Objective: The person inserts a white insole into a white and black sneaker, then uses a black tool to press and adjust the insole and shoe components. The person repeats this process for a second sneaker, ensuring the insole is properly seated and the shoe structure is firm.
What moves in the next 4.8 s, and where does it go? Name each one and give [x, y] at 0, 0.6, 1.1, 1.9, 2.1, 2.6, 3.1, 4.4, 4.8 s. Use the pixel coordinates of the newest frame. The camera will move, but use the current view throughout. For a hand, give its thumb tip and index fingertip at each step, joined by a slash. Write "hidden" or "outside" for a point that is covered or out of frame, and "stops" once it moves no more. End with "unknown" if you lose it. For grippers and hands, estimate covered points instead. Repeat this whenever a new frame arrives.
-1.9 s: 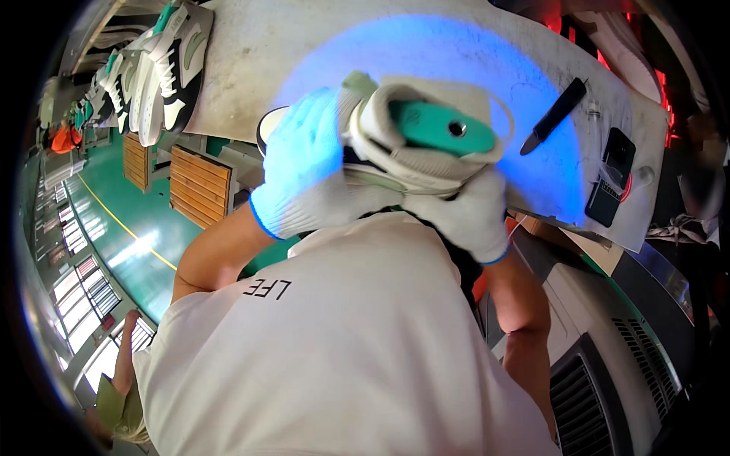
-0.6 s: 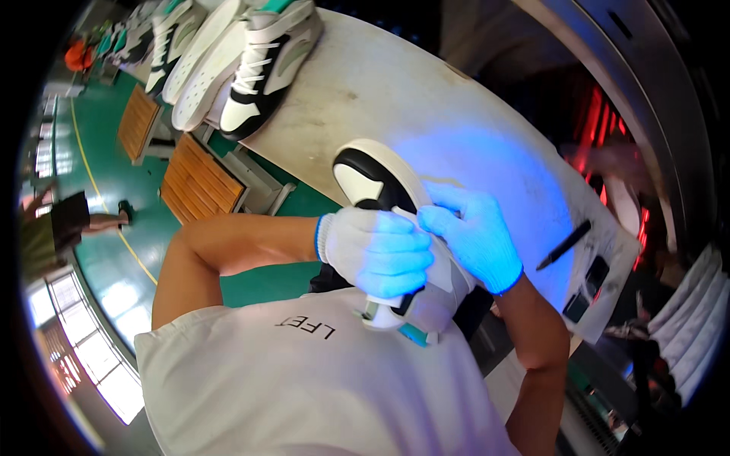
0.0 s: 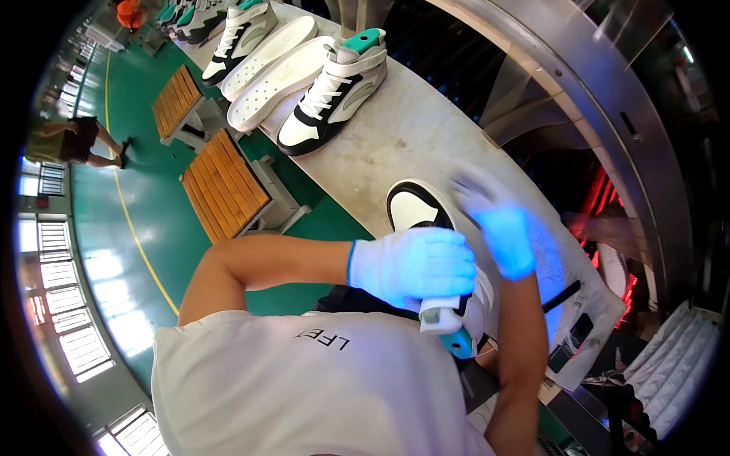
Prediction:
white and black high-top sneaker: [439, 260] [467, 243] [479, 263] [503, 228] [497, 227] [494, 226] [486, 262] hidden hidden
white and black high-top sneaker: hidden hidden hidden [610, 262] [610, 262] [610, 262] [610, 262] [610, 262] [592, 242]
black-handled knife: [559, 299] [559, 299] [559, 299] [542, 285] [505, 306] [499, 296] hidden hidden [531, 330]
left hand: [445, 303]/[468, 284] [432, 181]/[432, 197] [448, 287]/[467, 223] [463, 246]/[496, 191] [460, 246]/[495, 189] [458, 249]/[492, 187] [460, 258]/[492, 243] [535, 244]/[555, 233] [584, 208]/[590, 186]
right hand: [466, 201]/[461, 185] [510, 263]/[530, 237] [476, 286]/[519, 250] [531, 274]/[552, 270] [502, 294]/[503, 292] [492, 289]/[493, 287] [518, 300]/[558, 275] [532, 298]/[561, 290] [590, 308]/[610, 307]

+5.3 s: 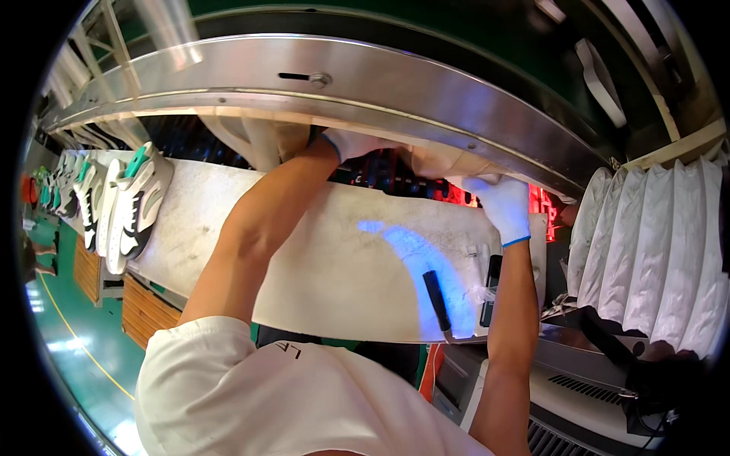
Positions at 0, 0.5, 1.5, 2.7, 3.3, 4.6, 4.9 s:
white and black high-top sneaker: [433, 163] [293, 280] [284, 270] [297, 276] [300, 276] [308, 285] [312, 285]
black-handled knife: [438, 304] [425, 301] [377, 286] [381, 290] [364, 289] [367, 291] [370, 293]
left hand: [399, 144]/[400, 116] [259, 285]/[259, 234] [261, 246]/[247, 210] [299, 276]/[313, 238] [303, 280]/[311, 235] [321, 290]/[299, 238] [319, 288]/[299, 242]
right hand: [468, 191]/[483, 184] [378, 270]/[372, 235] [442, 241]/[425, 272] [451, 239]/[427, 272] [407, 224]/[400, 255] [374, 216]/[379, 227] [372, 221]/[376, 233]

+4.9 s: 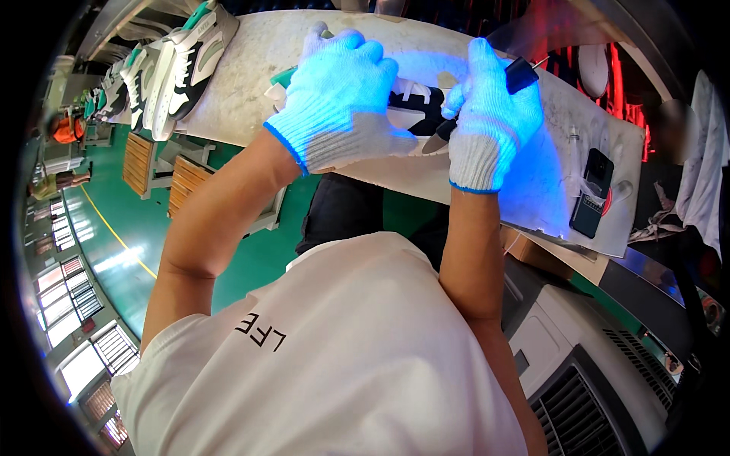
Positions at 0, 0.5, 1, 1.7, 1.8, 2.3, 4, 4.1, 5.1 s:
white and black high-top sneaker: [396, 112] [391, 109] [397, 118] [399, 124] [399, 124] [393, 122] [374, 109] [374, 109] [361, 115]
black-handled knife: [479, 108] [524, 171] [524, 171] [524, 171] [524, 171] [524, 171] hidden hidden hidden
left hand: [399, 131]/[380, 76] [400, 133]/[380, 82] [403, 137]/[384, 90] [397, 141]/[387, 93] [395, 142]/[389, 91] [391, 150]/[394, 86] [382, 149]/[308, 69] [382, 147]/[311, 70] [342, 159]/[340, 99]
right hand: [476, 43]/[477, 61] [507, 151]/[572, 134] [421, 155]/[475, 98] [422, 159]/[470, 103] [420, 159]/[468, 106] [426, 160]/[456, 107] [400, 139]/[399, 68] [400, 143]/[407, 78] [386, 161]/[414, 81]

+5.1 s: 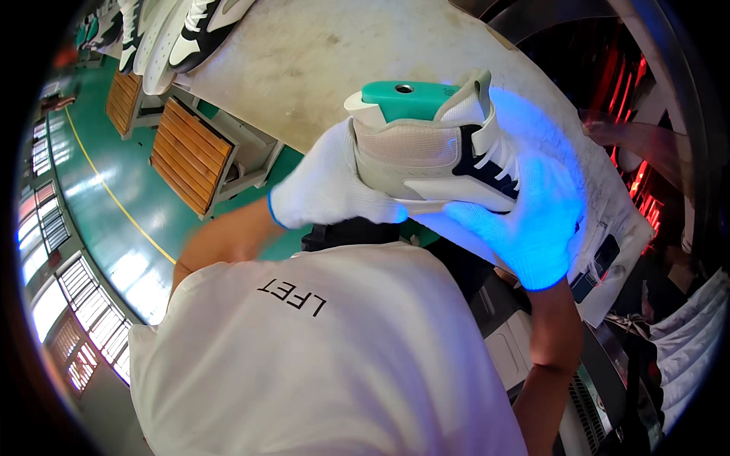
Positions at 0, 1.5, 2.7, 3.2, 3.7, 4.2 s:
white and black high-top sneaker: [439, 154] [433, 171] [435, 149] [454, 188] [457, 192] [455, 210]
black-handled knife: hidden [538, 223] [539, 195] [572, 173] [553, 194] [508, 201]
left hand: [412, 213]/[412, 115] [398, 193]/[395, 142] [397, 147]/[411, 101] [420, 198]/[423, 115] [417, 190]/[432, 117] [426, 221]/[462, 151]
right hand: [448, 214]/[508, 139] [539, 201]/[549, 199] [544, 148]/[542, 141] [579, 103]/[571, 105] [573, 147]/[565, 143] [499, 169]/[516, 172]

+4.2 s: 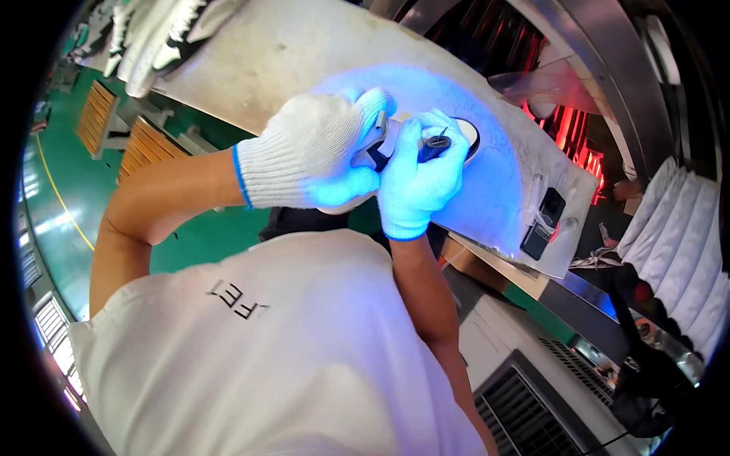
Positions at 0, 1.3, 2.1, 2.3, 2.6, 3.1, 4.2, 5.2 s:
white and black high-top sneaker: [382, 154] [383, 159] [404, 156] [407, 157] [408, 158] [416, 147] [415, 295] [425, 302]
black-handled knife: [429, 146] [505, 186] stops
left hand: [360, 169]/[379, 104] [367, 207]/[358, 97] [392, 196]/[380, 90] [394, 201]/[382, 96] [402, 203]/[387, 96] [431, 78]/[411, 64] [425, 272]/[436, 254] [438, 271]/[450, 252]
right hand: [415, 119]/[430, 120] [410, 150]/[409, 151] [434, 121]/[431, 143] [441, 111]/[427, 125] [438, 73]/[426, 87] [376, 210]/[459, 186] [397, 332]/[424, 322] [402, 342]/[439, 327]

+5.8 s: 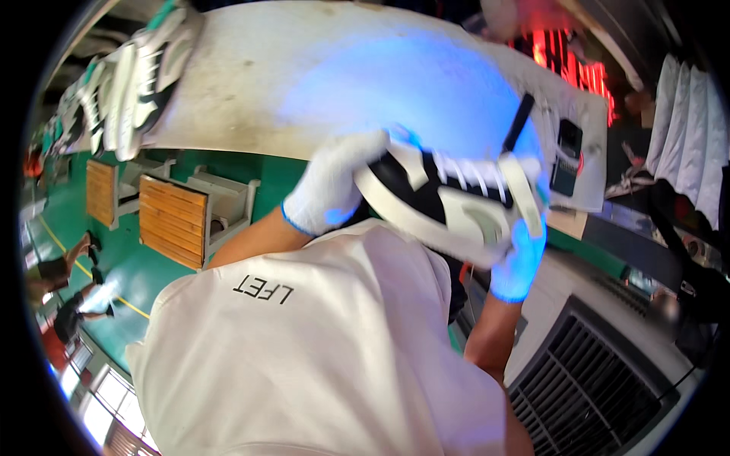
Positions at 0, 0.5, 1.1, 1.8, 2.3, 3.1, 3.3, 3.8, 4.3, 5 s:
white and black high-top sneaker: [451, 203] [406, 107] [409, 110] [413, 82] [403, 83] [427, 67] hidden hidden hidden hidden
black-handled knife: [516, 129] [516, 129] [512, 126] [481, 155] [458, 149] [501, 152] [511, 153] stops
left hand: [375, 137]/[402, 138] [389, 136]/[362, 73] [404, 146]/[382, 63] [386, 119]/[396, 42] [387, 120]/[389, 41] [385, 139]/[392, 99] [394, 164]/[388, 112] [436, 65]/[425, 27] [478, 19]/outside [376, 177]/[385, 157]
right hand: [509, 219]/[529, 187] [442, 124]/[449, 67] [505, 105]/[514, 96] [465, 139]/[469, 132] [445, 145]/[445, 141] [500, 111]/[492, 75] unknown

